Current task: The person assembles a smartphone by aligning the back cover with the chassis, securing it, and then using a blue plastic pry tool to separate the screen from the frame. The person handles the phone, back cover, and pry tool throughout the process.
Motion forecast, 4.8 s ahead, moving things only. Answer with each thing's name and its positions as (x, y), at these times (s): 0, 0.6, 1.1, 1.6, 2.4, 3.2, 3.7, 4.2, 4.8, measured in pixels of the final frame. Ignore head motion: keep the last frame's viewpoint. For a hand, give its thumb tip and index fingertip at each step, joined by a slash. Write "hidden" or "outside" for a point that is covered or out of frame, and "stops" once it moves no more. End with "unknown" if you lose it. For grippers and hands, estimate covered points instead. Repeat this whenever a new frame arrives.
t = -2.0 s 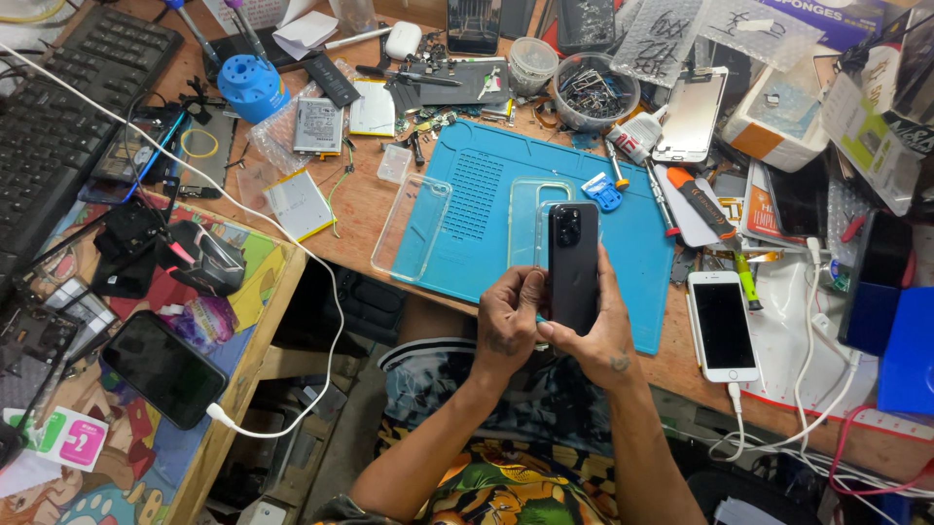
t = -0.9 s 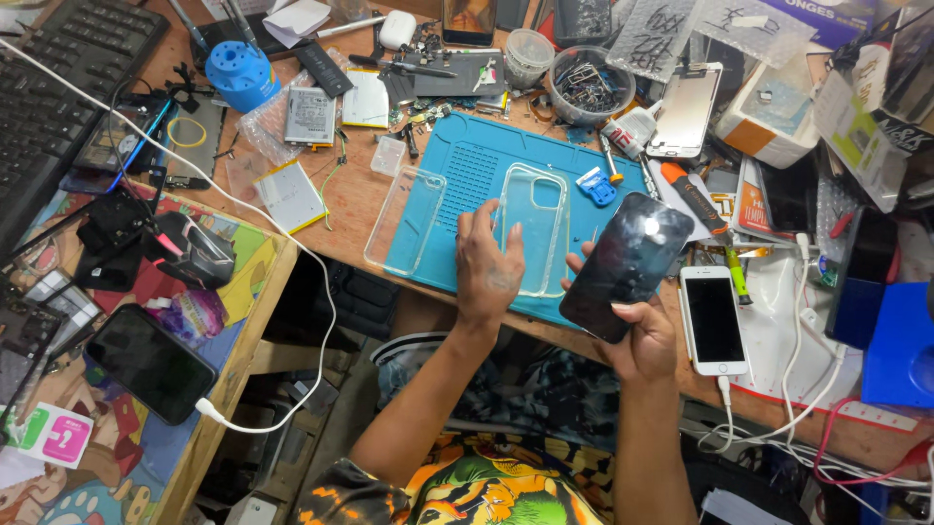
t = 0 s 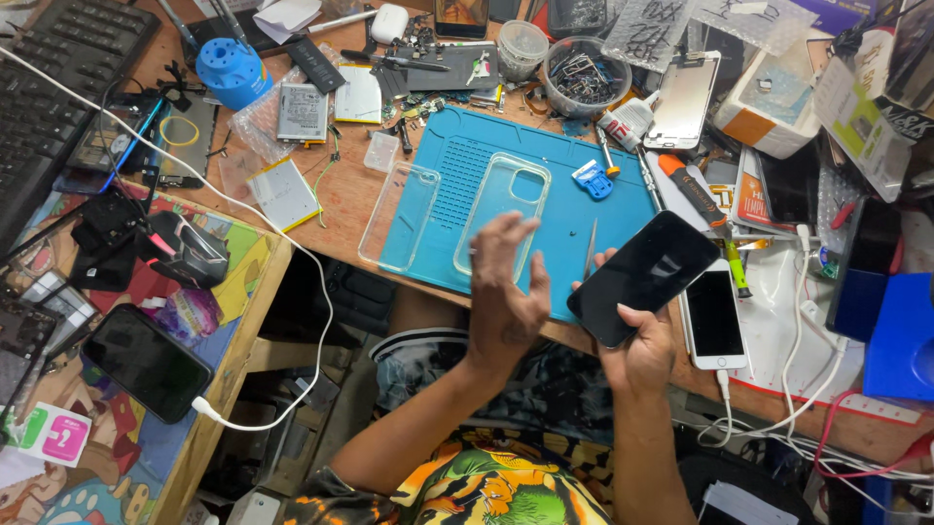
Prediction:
black smartphone: (642, 279) (615, 260) (577, 275) (576, 278) (571, 280) (605, 278) (613, 272) (616, 272) (621, 270)
left hand: (536, 257)/(531, 222) (606, 298)/(600, 252) (546, 282)/(564, 249) (546, 284)/(565, 256) (543, 297)/(561, 264) (588, 293)/(598, 253) (587, 312)/(583, 261) (595, 351)/(593, 280) (572, 312)/(554, 281)
right hand: (622, 312)/(638, 252) (592, 311)/(604, 251) (580, 310)/(615, 253) (590, 306)/(608, 257) (583, 312)/(604, 257) (613, 308)/(593, 268) (662, 284)/(610, 255) (663, 285)/(622, 256) (645, 288)/(600, 253)

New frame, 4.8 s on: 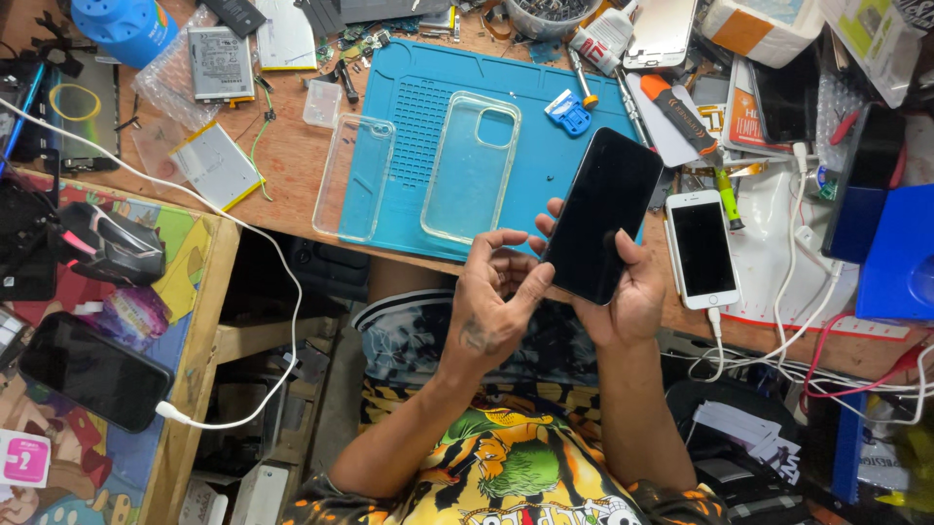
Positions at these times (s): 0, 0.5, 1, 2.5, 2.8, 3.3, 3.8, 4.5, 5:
black smartphone: (601, 216) (598, 230) (594, 234) (533, 253) (477, 225) (495, 211) (530, 256) (550, 252) (553, 245)
blue plastic pry tool: (568, 112) (568, 112) (568, 112) (568, 112) (568, 112) (568, 112) (563, 115) (649, 245) (626, 270)
metal tweezers: hidden (582, 192) (582, 192) (582, 192) (582, 192) (596, 190) (597, 199) (599, 208) (599, 208)
left hand: (550, 270)/(529, 235) (552, 285)/(556, 256) (548, 290)/(552, 253) (517, 299)/(520, 277) (479, 265)/(481, 247) (493, 255)/(497, 238) (520, 288)/(532, 276) (546, 293)/(541, 262) (567, 325)/(526, 263)
right hand: (628, 234)/(577, 198) (609, 226)/(597, 208) (608, 227)/(594, 214) (591, 238)/(583, 209) (576, 244)/(593, 216) (608, 191)/(627, 170) (557, 126)/(596, 122) (633, 241)/(646, 231) (616, 267)/(636, 238)

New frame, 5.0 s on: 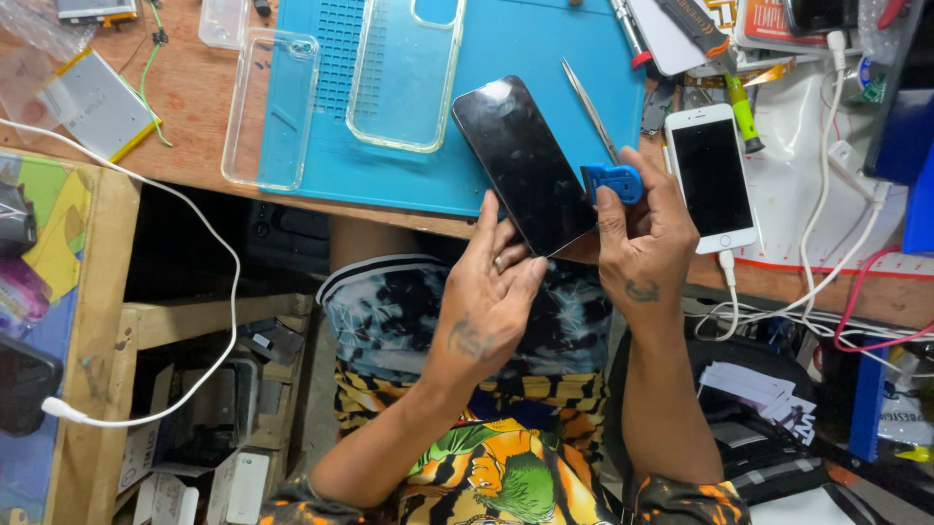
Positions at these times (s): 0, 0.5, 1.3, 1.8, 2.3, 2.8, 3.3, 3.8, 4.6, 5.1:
blue plastic pry tool: (611, 184) (592, 174) (582, 175) (579, 180) (582, 180) (595, 178) (594, 179) (592, 184) (579, 189) (593, 188)
left hand: (541, 262)/(492, 190) (537, 302)/(509, 231) (538, 269)/(496, 193) (541, 270)/(506, 210) (540, 272)/(505, 212) (537, 275)/(505, 208) (532, 273)/(498, 205) stops
right hand: (602, 188)/(627, 150) (590, 182)/(617, 135) (588, 186)/(607, 138) (587, 191)/(602, 146) (588, 188)/(611, 141) (595, 187)/(616, 146) (590, 189)/(611, 147) (591, 194)/(616, 151) (583, 200)/(602, 162) (596, 197)/(613, 157)

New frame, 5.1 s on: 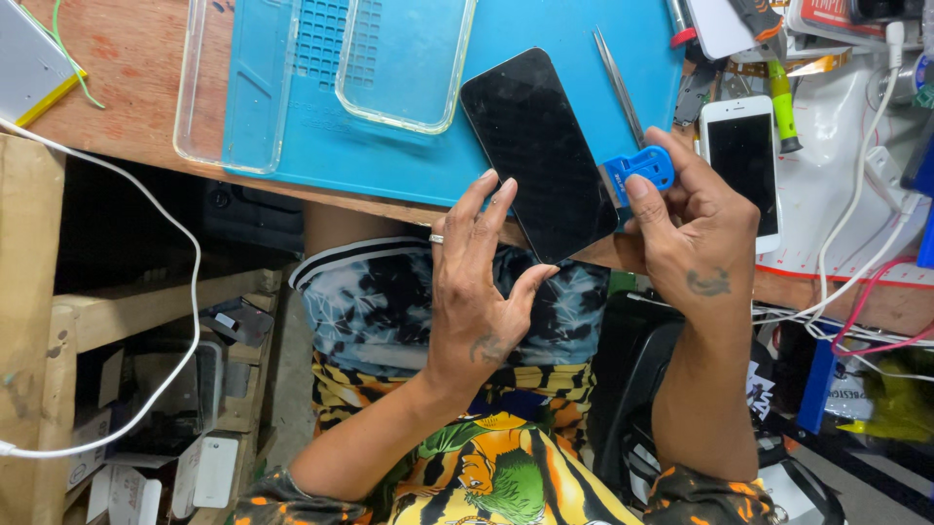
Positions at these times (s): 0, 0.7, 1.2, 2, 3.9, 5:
black smartphone: (539, 156) (539, 156) (544, 155) (547, 139) (551, 111) (509, 107)
blue plastic pry tool: (639, 174) (638, 170) (652, 168) (697, 216) hidden outside
left hand: (551, 270)/(511, 183) (550, 268)/(513, 182) (552, 270)/(509, 178) (533, 211)/(623, 137) (577, 175)/(574, 53) (450, 100)/(426, 35)
right hand: (632, 181)/(654, 132) (626, 180)/(653, 127) (639, 174)/(665, 125) (690, 224)/(727, 184) unknown

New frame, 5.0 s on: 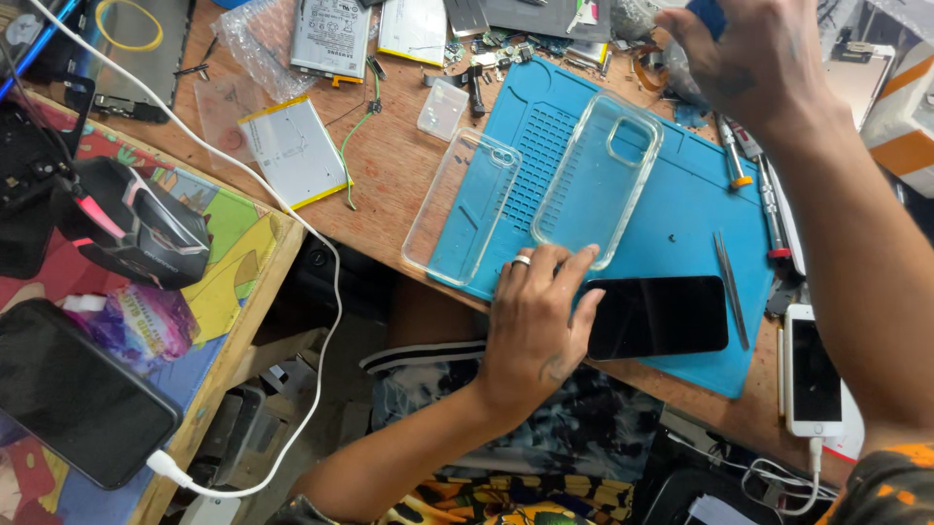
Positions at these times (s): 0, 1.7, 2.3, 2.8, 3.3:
black smartphone: (651, 316) (650, 304) (652, 291) stops
blue plastic pry tool: (706, 15) (764, 153) hidden hidden hidden
left hand: (599, 295)/(592, 248) (653, 324)/(640, 275) (631, 286)/(629, 274) (630, 284)/(628, 273) (625, 282)/(623, 266)
right hand: (682, 27)/(704, 12) (785, 147)/(782, 120) unknown

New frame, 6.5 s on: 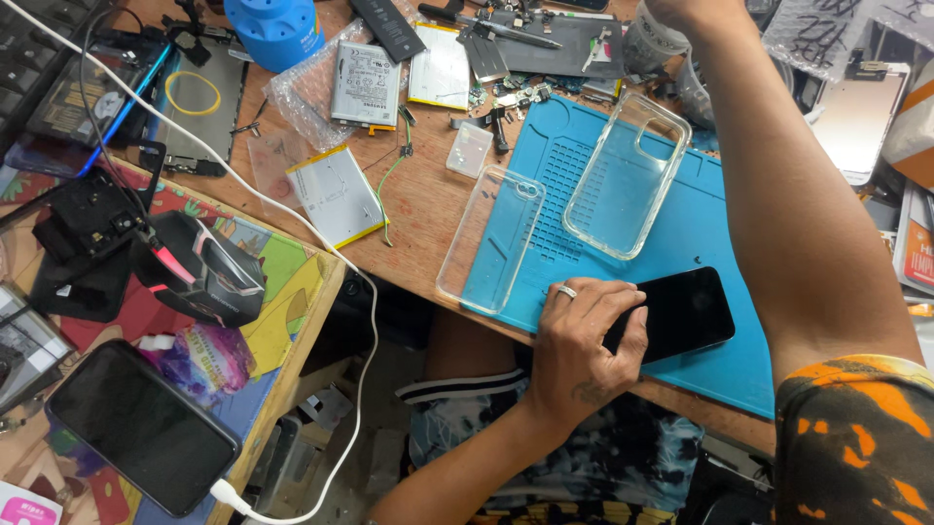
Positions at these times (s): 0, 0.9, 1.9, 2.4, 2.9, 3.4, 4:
black smartphone: (663, 318) (653, 318) (675, 321) (677, 319) (679, 321) (650, 356) (650, 356)
blue plastic pry tool: hidden hidden (746, 276) (746, 280) (747, 284) (724, 271) (707, 270)
left hand: (642, 314)/(638, 298) (660, 367)/(650, 283) (676, 373)/(670, 283) (681, 369)/(677, 280) (684, 371)/(677, 284) (617, 307)/(577, 239) (241, 258)/(134, 208)

